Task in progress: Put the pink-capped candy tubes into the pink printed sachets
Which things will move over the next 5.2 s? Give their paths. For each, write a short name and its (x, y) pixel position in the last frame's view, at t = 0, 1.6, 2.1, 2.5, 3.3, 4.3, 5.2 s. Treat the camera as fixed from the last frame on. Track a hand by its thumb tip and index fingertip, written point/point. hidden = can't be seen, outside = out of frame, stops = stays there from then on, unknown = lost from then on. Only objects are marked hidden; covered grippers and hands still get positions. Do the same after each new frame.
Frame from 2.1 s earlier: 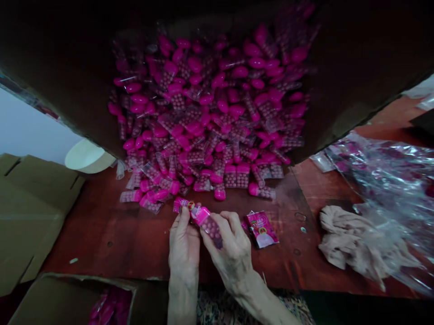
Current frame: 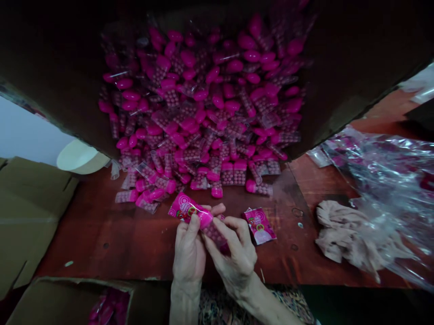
pink printed sachet: (186, 209) (186, 205) (189, 210) (198, 213) (201, 209) stops
pink-capped candy tube: (213, 230) (211, 219) hidden hidden (217, 230) (218, 228) (214, 225)
left hand: (198, 211)/(208, 208) (195, 209)/(207, 204) (191, 220)/(206, 213) (210, 226)/(220, 220) (203, 216)/(214, 210) (208, 224)/(208, 227) (196, 221)/(209, 213)

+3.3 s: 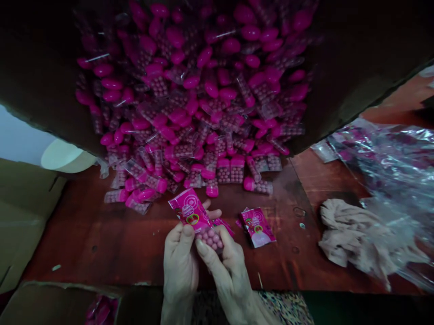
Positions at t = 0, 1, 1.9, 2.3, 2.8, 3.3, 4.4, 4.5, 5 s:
pink printed sachet: (191, 212) (191, 212) (188, 210) (187, 221) (186, 217) (184, 218) (181, 218) (182, 218) (178, 218)
pink-capped candy tube: (208, 235) (209, 233) (204, 230) (206, 243) (202, 238) (200, 236) (198, 238) (200, 239) (195, 238)
left hand: (191, 221)/(205, 213) (197, 230)/(198, 232) (183, 226)/(199, 217) (197, 231)/(205, 221) (188, 232)/(194, 226) (189, 235)/(192, 221) (184, 230)/(192, 215) (189, 226)/(194, 215) (177, 227)/(186, 216)
right hand: (200, 241)/(199, 242) (204, 240)/(201, 239) (198, 237)/(193, 230) (197, 252)/(195, 248) (195, 245)/(192, 238) (195, 242)/(192, 245) (189, 244)/(189, 248) stops

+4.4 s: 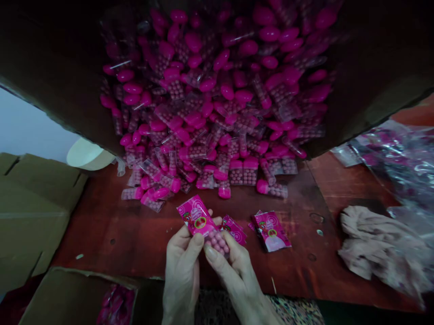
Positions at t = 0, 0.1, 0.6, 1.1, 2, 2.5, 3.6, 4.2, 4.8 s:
pink printed sachet: (197, 218) (198, 218) (194, 218) (193, 222) (192, 224) (194, 221) (204, 214) (203, 215) (206, 210)
left hand: (201, 230)/(207, 215) (205, 226)/(209, 215) (193, 226)/(201, 216) (187, 228)/(199, 216) (204, 232)/(215, 226) (196, 229)/(206, 213) (201, 235)/(199, 232) (195, 233)/(196, 234) (204, 229)/(204, 234)
right hand: (206, 243)/(204, 247) (206, 245)/(204, 244) (207, 242)/(204, 247) (204, 252)/(206, 254) (205, 254)/(202, 241) (209, 246)/(201, 249) (215, 241)/(210, 253) (212, 243)/(208, 251) (216, 235)/(212, 244)

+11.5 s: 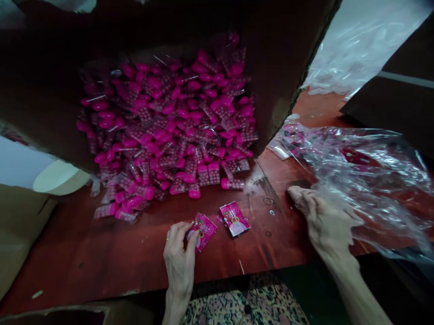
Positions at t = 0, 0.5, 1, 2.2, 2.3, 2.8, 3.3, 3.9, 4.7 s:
pink printed sachet: (201, 233) (196, 237) (196, 237) (199, 230) (199, 231) (200, 222) (205, 230) (202, 219) (190, 218)
pink printed sachet: (207, 226) (205, 228) (205, 228) (205, 226) (211, 225) (219, 221) (208, 222) (192, 223) (192, 223)
left hand: (195, 231)/(195, 226) (304, 248)/(313, 225) (292, 235)/(292, 225) (188, 241)/(191, 230) (193, 243)/(192, 230) (197, 230)/(190, 220) (205, 223)/(206, 221) (204, 224)/(203, 212) (190, 214)/(187, 215)

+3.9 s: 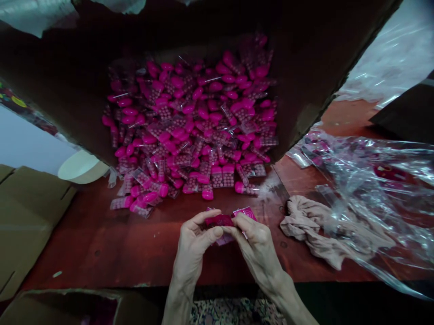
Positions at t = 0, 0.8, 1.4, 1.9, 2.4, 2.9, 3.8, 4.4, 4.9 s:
pink printed sachet: (220, 222) (207, 220) (199, 226) (188, 230) (198, 223) (197, 214) (205, 212) (206, 208) (209, 207)
pink-capped candy tube: (247, 189) (247, 189) (247, 189) (247, 189) (246, 190) (257, 207) (230, 230) (226, 234) (229, 235)
left hand: (222, 227)/(220, 215) (208, 216)/(204, 216) (200, 224)/(197, 220) (186, 223)/(183, 223) (194, 219)/(192, 213) (192, 210)/(190, 206) (211, 212)/(206, 205) (216, 214)/(219, 214) (216, 219)/(224, 217)
right hand: (227, 220)/(229, 237) (212, 226)/(210, 242) (212, 229)/(204, 236) (251, 202)/(248, 201) (248, 191)/(253, 187) (253, 214)/(262, 214) (226, 236)/(231, 242) (224, 240)/(221, 236) (223, 239)/(221, 236)

